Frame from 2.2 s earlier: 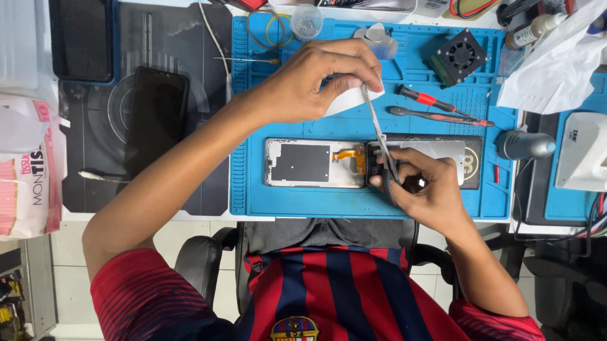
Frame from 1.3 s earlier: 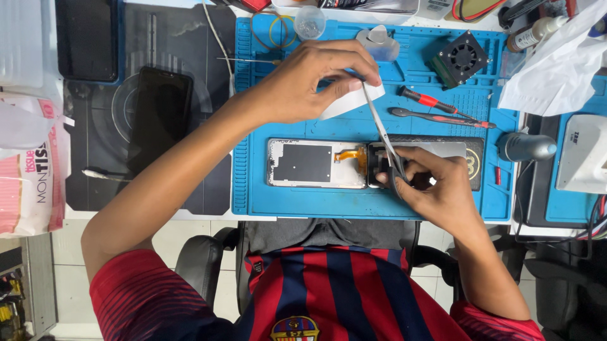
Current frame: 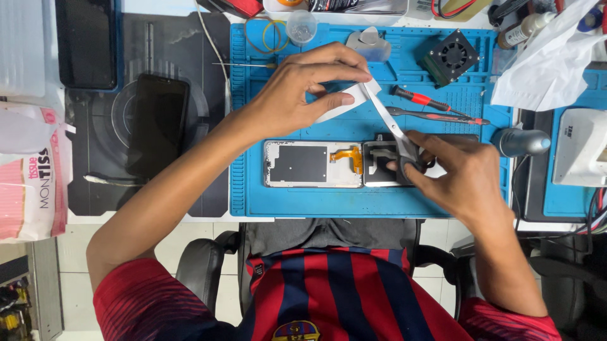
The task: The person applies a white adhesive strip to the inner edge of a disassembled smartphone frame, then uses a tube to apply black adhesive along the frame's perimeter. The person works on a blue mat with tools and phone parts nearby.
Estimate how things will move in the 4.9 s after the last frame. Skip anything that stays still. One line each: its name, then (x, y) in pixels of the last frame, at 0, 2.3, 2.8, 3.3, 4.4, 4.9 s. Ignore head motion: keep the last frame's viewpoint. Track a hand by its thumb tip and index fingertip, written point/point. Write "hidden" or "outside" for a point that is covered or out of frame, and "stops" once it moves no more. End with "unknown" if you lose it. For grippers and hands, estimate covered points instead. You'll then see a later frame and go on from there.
small white adhesive strip: hidden (437, 76) (333, 104) hidden (365, 144) (383, 155)
left hand: (351, 102)/(369, 80) (416, 111)/(425, 81) (323, 109)/(322, 97) (285, 152)/(283, 148) (278, 149)/(280, 121) (305, 179)/(292, 127)

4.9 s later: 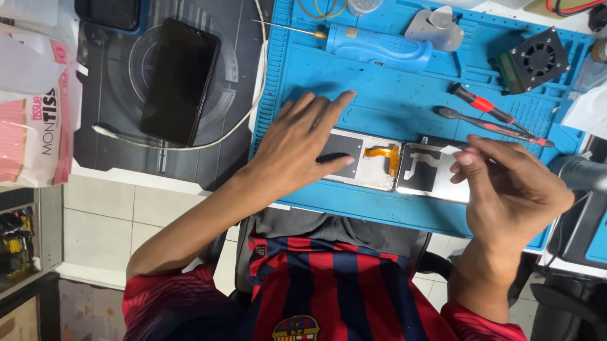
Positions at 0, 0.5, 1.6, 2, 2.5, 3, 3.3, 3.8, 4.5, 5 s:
small white adhesive strip: (451, 150) (451, 156) (357, 153) stops
left hand: (346, 153)/(344, 90) (344, 148)/(340, 85) (324, 133)/(338, 107) (324, 139)/(339, 123) (299, 111)/(309, 92) (295, 102)/(299, 94) (299, 104)/(304, 100) (330, 171)/(339, 158) (333, 177)/(342, 157) (333, 178)/(343, 158)
right hand: (463, 149)/(473, 142) (456, 148)/(465, 147) (367, 159)/(370, 152) (365, 157)/(368, 151) (365, 157)/(368, 152) (363, 159)/(366, 153) (363, 160)/(365, 154) (364, 160)/(368, 153) (361, 160)/(368, 153) (386, 171)/(394, 160)

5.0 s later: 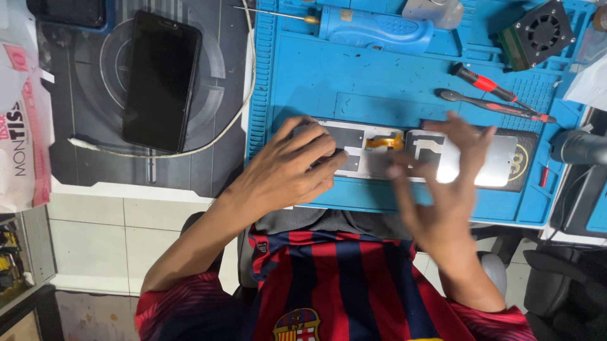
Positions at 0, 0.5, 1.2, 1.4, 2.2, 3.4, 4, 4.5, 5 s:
small white adhesive strip: (353, 151) (354, 152) (363, 158) (368, 161) (354, 163) stops
left hand: (332, 177)/(340, 156) (333, 177)/(339, 152) (343, 178)/(352, 157) (344, 167)/(351, 150) (247, 107)/(240, 130) (309, 193)/(304, 139) (293, 189)/(293, 152) (299, 202)/(303, 163) (305, 190)/(313, 156)
right hand: (386, 166)/(394, 155) (344, 191)/(358, 155) (344, 196)/(356, 162) (346, 197)/(359, 164) (362, 194)/(378, 172) (324, 193)/(359, 136) (319, 200)/(349, 146) (325, 220)/(326, 210) (408, 190)/(428, 185)

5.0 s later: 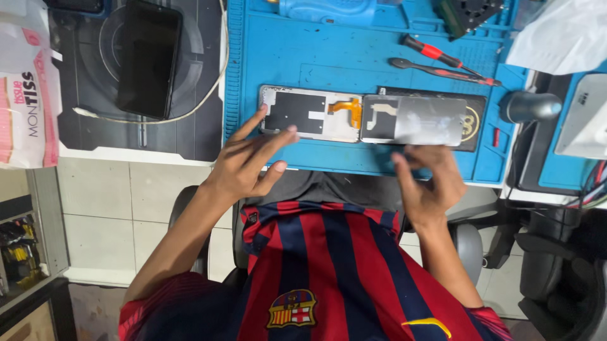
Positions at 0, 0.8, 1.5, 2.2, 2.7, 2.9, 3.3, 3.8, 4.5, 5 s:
black adhesive tube: hidden hidden hidden hidden hidden hidden (313, 15) (288, 97) (282, 132) (287, 113)
left hand: (291, 156)/(296, 120) (288, 167)/(277, 108) (252, 116)/(199, 80) (288, 104)/(282, 45) (291, 109)/(282, 60) (287, 108)/(275, 61) (286, 94)/(251, 41) (290, 99)/(278, 77) (280, 106)/(277, 95) (273, 115)/(272, 83)
right hand: (391, 153)/(407, 144) (393, 150)/(407, 132) (578, 106)/(585, 117) unknown

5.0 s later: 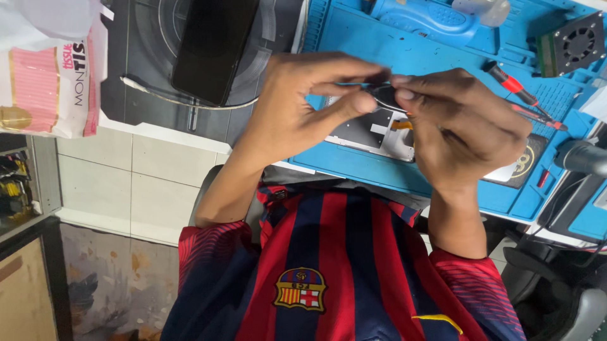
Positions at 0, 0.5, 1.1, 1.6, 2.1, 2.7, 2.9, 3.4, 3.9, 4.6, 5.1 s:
black adhesive tube: (387, 97) (390, 81) (413, 108) (435, 103) (444, 124) (434, 117) (443, 108) (438, 131) (403, 149) (398, 143) (396, 143)
small tube cap with pin: hidden hidden hidden hidden (408, 101) (402, 91) (406, 77) (360, 66) (368, 59) (367, 54) (367, 54)
left hand: (373, 97)/(381, 61) (379, 111)/(383, 59) (389, 128)/(413, 84) (397, 107)/(413, 70) (397, 102)/(409, 86) (402, 110)/(394, 84) (395, 108)/(401, 75) (372, 62)/(351, 70) (372, 84)/(375, 56) (350, 136)/(384, 73) (352, 135)/(383, 75)
right hand: (397, 86)/(409, 95) (399, 77)/(427, 70) (412, 115)/(425, 73) (443, 113)/(463, 99) (441, 132)/(446, 106) (434, 135)/(443, 101) (434, 130)/(447, 96) (430, 141)/(440, 116) (395, 148)/(408, 135) (395, 144)/(404, 128) (393, 143)/(402, 126)

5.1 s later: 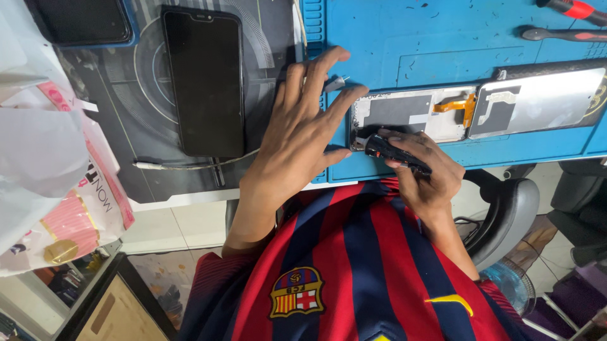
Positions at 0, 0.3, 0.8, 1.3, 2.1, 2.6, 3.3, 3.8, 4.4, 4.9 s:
black adhesive tube: (394, 153) (393, 154) (393, 157) (392, 159) (393, 161) stops
right hand: (390, 152)/(396, 136) (387, 153)/(395, 138) (386, 155)/(393, 140) (384, 157)/(392, 143) (383, 159)/(392, 144) (381, 163)/(392, 148) stops

